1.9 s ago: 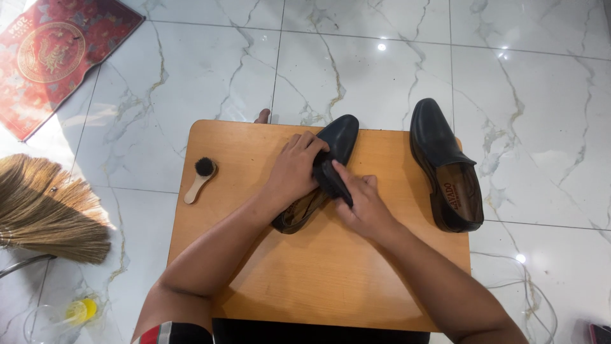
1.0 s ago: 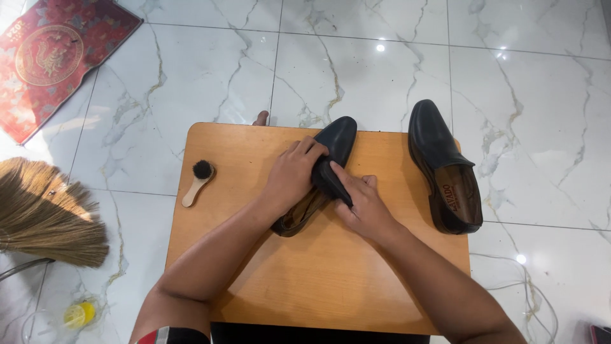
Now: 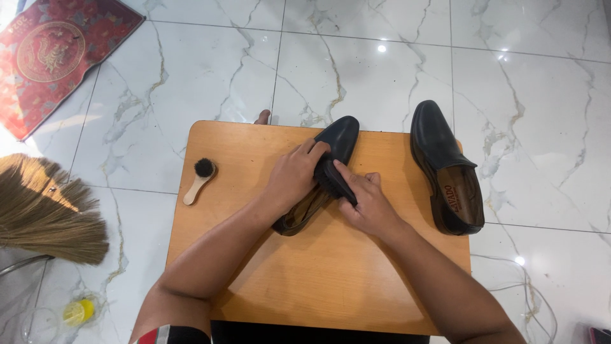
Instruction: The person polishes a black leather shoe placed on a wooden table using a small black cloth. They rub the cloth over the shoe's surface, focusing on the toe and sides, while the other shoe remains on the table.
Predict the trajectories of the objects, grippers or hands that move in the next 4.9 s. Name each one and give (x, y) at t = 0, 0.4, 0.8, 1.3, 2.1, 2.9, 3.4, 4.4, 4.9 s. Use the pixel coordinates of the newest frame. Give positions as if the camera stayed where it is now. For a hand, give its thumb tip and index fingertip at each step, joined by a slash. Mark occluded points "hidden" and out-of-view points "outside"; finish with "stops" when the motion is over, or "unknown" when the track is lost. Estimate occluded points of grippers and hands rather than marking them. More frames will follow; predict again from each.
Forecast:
black shoe polishing sponge: (336, 180) (339, 178) (349, 167) (338, 179) (342, 173) (349, 166) (341, 176) (350, 162) (353, 149)
left hand: (311, 168)/(327, 148) (309, 165)/(325, 148) (307, 168)/(323, 150) (307, 171)/(323, 148) (309, 172)/(327, 143) (311, 168)/(328, 141) (311, 166)/(329, 145) (315, 168)/(323, 168) (324, 167)/(329, 161)
right hand: (344, 202)/(336, 162) (346, 198)/(338, 159) (353, 186)/(349, 145) (344, 197)/(336, 155) (349, 193)/(343, 153) (352, 186)/(349, 147) (349, 195)/(343, 156) (352, 178)/(357, 142) (353, 168)/(356, 128)

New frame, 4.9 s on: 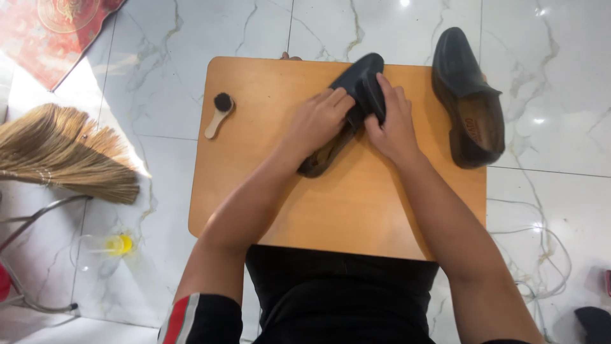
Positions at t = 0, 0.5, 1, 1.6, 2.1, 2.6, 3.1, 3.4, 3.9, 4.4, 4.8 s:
black leather loafer: (345, 115) (340, 119) (339, 122) (337, 126) (337, 121) (335, 122) (335, 121) (335, 121) (337, 120) (335, 121) (332, 124)
black shoe polishing sponge: (372, 96) (374, 102) (359, 120) (370, 112) (369, 110) (361, 115) (365, 114) (366, 110) (360, 116) (357, 120) (363, 114)
left hand: (343, 110)/(348, 103) (334, 122)/(327, 112) (330, 117)/(309, 117) (331, 120)/(309, 121) (332, 115)/(314, 120) (327, 115)/(319, 116) (328, 114)/(318, 117) (327, 115)/(316, 118) (330, 114)/(318, 116) (328, 115)/(317, 117) (326, 119)/(312, 120)
right hand: (369, 116)/(378, 72) (372, 110)/(374, 83) (357, 130)/(354, 99) (365, 119)/(370, 92) (363, 117)/(371, 91) (359, 123)/(361, 96) (361, 124)/(365, 96) (362, 119)/(367, 90) (358, 127)/(362, 99) (351, 132)/(354, 99) (357, 125)/(360, 93)

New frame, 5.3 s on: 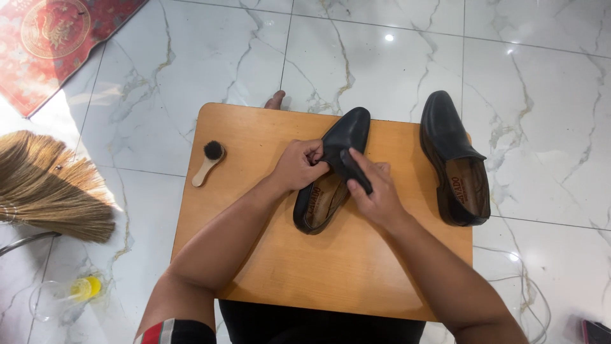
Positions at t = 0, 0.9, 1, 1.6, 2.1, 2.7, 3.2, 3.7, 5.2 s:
black shoe polishing sponge: (353, 170) (357, 166) (354, 172) (352, 170) (371, 160) (369, 166) (359, 171) (365, 161) (359, 177)
left hand: (324, 162)/(312, 165) (330, 173)/(311, 169) (328, 171)/(308, 169) (327, 167)/(308, 163) (335, 167)/(322, 168) (332, 170)/(319, 169) stops
right hand: (347, 181)/(349, 153) (356, 176)/(358, 147) (355, 184)/(355, 155) (350, 183)/(352, 151) (366, 169)/(371, 141) (366, 177)/(369, 146) (351, 184)/(356, 152) (362, 172)/(367, 141) (355, 186)/(356, 155)

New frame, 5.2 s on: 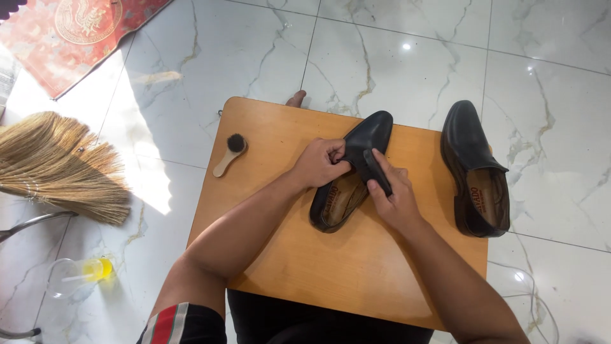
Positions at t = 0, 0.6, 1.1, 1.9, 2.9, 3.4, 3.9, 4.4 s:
black shoe polishing sponge: (374, 171) (380, 163) (375, 173) (381, 157) (383, 163) (380, 165) (372, 175) (379, 166)
right hand: (370, 180)/(374, 149) (377, 173)/(381, 143) (370, 183)/(372, 154) (377, 166)/(382, 137) (378, 170)/(381, 143) (376, 173)/(381, 144) (368, 184)/(371, 154) (376, 175)/(379, 147)

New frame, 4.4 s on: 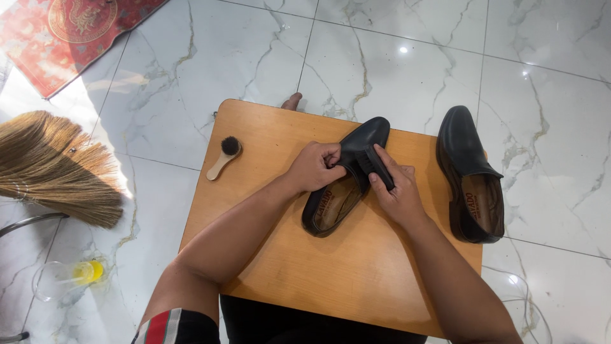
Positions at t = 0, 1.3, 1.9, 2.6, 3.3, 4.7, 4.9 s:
right hand: (373, 177)/(376, 149) (366, 186)/(369, 156) (372, 174)/(376, 146) (372, 173)/(377, 145) (365, 182)/(368, 154) (372, 174)/(377, 144) (362, 188)/(366, 158)

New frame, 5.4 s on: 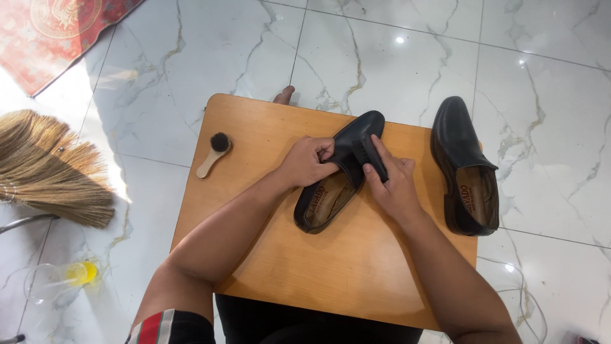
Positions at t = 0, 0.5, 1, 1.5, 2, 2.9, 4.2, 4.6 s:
black shoe polishing sponge: (371, 158) (360, 176) (368, 165) (364, 174) (369, 167) (361, 176) (359, 179) (362, 171)
right hand: (367, 167)/(374, 135) (353, 189)/(357, 155) (361, 177)/(365, 146) (357, 185)/(359, 153) (363, 178)/(365, 148) (356, 187)/(358, 158) (351, 188)/(354, 155) (355, 185)/(356, 149)

